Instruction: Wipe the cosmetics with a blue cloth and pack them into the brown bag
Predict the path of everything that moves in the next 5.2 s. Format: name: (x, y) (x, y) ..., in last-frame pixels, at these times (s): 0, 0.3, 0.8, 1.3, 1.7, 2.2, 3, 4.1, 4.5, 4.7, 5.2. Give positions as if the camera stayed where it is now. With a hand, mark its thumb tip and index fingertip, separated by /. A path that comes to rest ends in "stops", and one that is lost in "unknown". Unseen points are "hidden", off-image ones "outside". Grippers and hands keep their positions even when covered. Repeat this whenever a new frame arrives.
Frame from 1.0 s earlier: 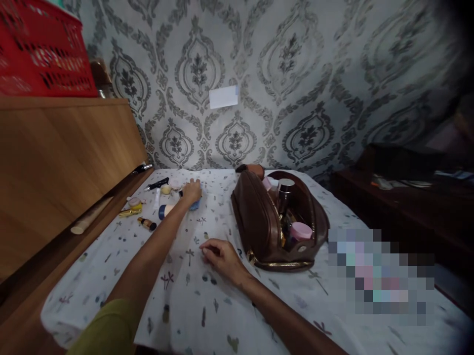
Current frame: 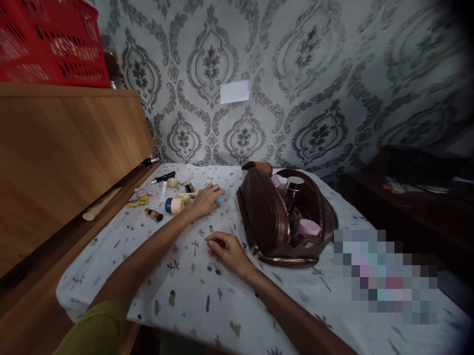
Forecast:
blue cloth: (220, 199) (218, 204) (188, 188) (179, 183) (193, 176) (198, 181) (198, 189) (195, 205) (199, 205) (193, 219) (205, 226)
pink-lidded cosmetic jar: hidden hidden hidden hidden hidden hidden hidden (202, 201) (204, 202) (209, 219) (210, 231)
left hand: (215, 202)/(224, 198) (213, 206)/(224, 204) (190, 171)/(191, 172) (187, 174)/(182, 171) (198, 174)/(194, 173) (205, 181)/(201, 180) (205, 183)/(202, 183) (196, 201)/(199, 196) (204, 202)/(201, 196) (202, 202)/(202, 202) (210, 220)/(212, 215)
right hand: (208, 243)/(204, 242) (209, 243)/(204, 243) (210, 243)/(205, 243) (212, 244)/(205, 243) (212, 245)/(204, 242) (213, 245)/(204, 243) (212, 245)/(204, 243) (218, 234)/(212, 230) (218, 235)/(213, 231) (217, 235)/(216, 219) (212, 241)/(211, 222)

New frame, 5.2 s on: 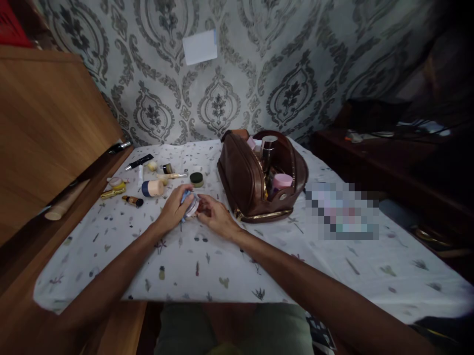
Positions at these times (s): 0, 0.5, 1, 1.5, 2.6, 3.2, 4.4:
blue cloth: (186, 201) (179, 209) (184, 208) (172, 214) (171, 222) (172, 214) (184, 209)
pink-lidded cosmetic jar: (192, 205) (190, 212) (194, 211) (192, 211) (194, 213) stops
left hand: (190, 194)/(193, 189) (180, 186)/(184, 189) (191, 201)/(194, 201) (183, 215)/(185, 215) (184, 223)/(186, 221) (184, 198)/(187, 198) (190, 227)/(200, 197)
right hand: (196, 214)/(193, 196) (187, 224)/(189, 197) (187, 222)/(190, 202) (187, 222)/(191, 203) (186, 227)/(190, 203) (190, 227)/(189, 195) (186, 228)/(189, 199)

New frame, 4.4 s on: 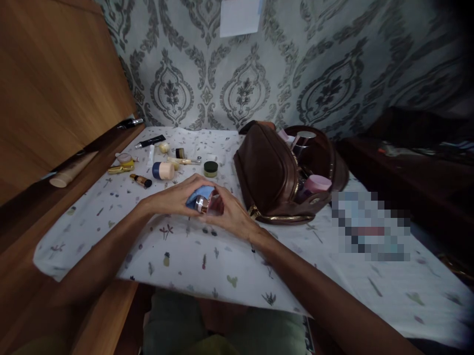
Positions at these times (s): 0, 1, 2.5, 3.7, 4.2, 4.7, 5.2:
pink-lidded cosmetic jar: (210, 202) (216, 196) (217, 192) (211, 189) (213, 187) (224, 184) (222, 183)
left hand: (204, 217)/(218, 186) (208, 206)/(217, 184) (212, 193)/(214, 180) (204, 178)/(206, 172) (200, 173)/(208, 173) (208, 189)/(213, 182) (204, 188)/(205, 181)
right hand: (198, 217)/(204, 187) (206, 208)/(211, 180) (207, 203)/(213, 178) (207, 205)/(213, 188) (209, 201)/(219, 183) (216, 190)/(226, 179) (214, 194)/(225, 180)

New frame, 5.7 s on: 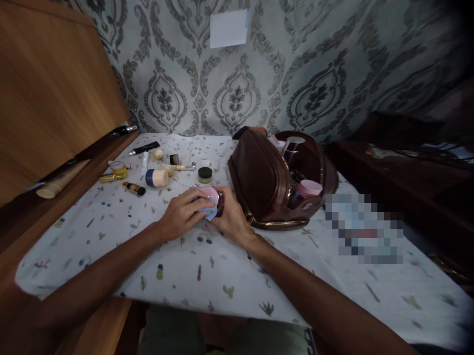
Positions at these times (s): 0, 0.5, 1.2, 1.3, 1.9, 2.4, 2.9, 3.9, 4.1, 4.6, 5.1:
blue cloth: (209, 211) (185, 203) (194, 193) stops
pink-lidded cosmetic jar: (211, 199) (203, 206) (303, 170) (367, 146) (323, 156) hidden hidden hidden hidden hidden hidden
left hand: (208, 208)/(214, 206) (195, 185)/(198, 189) (233, 182)/(248, 166) (262, 182)/(288, 166) (265, 190)/(307, 180) (262, 191)/(301, 182) (263, 189)/(299, 182) (262, 191)/(296, 180) (265, 193)/(297, 180) (267, 190)/(296, 181) (253, 201)/(285, 189)
right hand: (204, 215)/(211, 192) (199, 219)/(204, 193) (275, 196)/(323, 141) (326, 175)/(390, 119) (320, 172)/(321, 149) (268, 184)/(279, 177) (265, 192)/(282, 182) unknown

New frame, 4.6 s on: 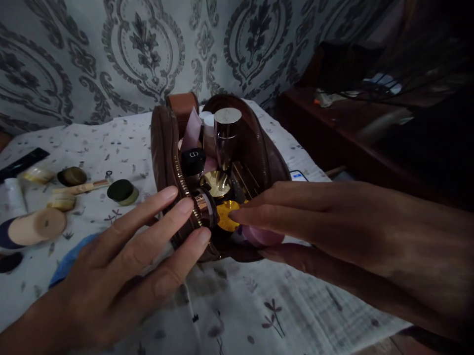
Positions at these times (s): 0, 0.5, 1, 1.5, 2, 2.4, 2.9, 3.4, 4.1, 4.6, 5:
blue cloth: (73, 259) (73, 259) (112, 266) (106, 256) (106, 256) (106, 256) (106, 256) (104, 253) (97, 264) (105, 258) (106, 257)
slim beige cosmetic stick with metallic end: (85, 187) (85, 187) (85, 187) (85, 187) (99, 190) (102, 186) (123, 217) (116, 220) (112, 231) (119, 231) (126, 224)
left hand: (165, 258)/(207, 236) (155, 272)/(194, 254) (117, 264)/(123, 229) (79, 206)/(95, 189) (78, 205)/(92, 195) (78, 202)/(88, 195) (104, 244)/(115, 226) (113, 258)/(95, 213) (60, 268)/(76, 229) (104, 270)/(98, 259) (95, 264)/(105, 242)

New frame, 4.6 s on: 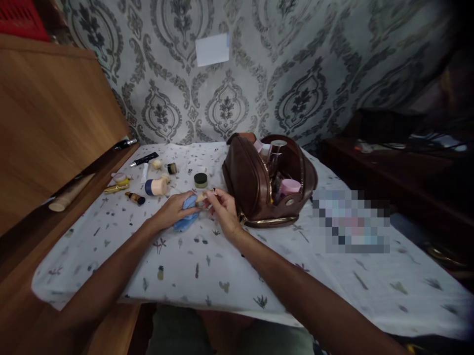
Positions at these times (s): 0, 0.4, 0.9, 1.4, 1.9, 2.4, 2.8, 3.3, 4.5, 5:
blue cloth: (187, 213) (186, 214) (183, 213) (175, 192) (198, 202) (190, 201) (193, 207) (192, 202) (190, 210) (179, 204)
slim beige cosmetic stick with metallic end: (202, 197) (205, 195) (202, 191) (202, 191) (206, 198) (203, 194) (207, 194) (208, 194) (215, 186) (198, 198)
left hand: (201, 208)/(194, 205) (196, 204)/(197, 198) (189, 199)/(182, 191) (172, 196)/(179, 186) (200, 207)/(204, 194) (190, 202)/(190, 199) (196, 207)/(194, 208) (197, 204)/(198, 191) (194, 211)/(201, 205) (185, 186)/(189, 178)
right hand: (207, 190)/(206, 200) (215, 184)/(213, 193) (216, 184)/(217, 189) (214, 186)/(215, 191) (202, 195)/(205, 205) (215, 185)/(213, 194) (209, 187)/(206, 189) (206, 189)/(210, 196) (210, 187)/(207, 190) (194, 199)/(196, 206)

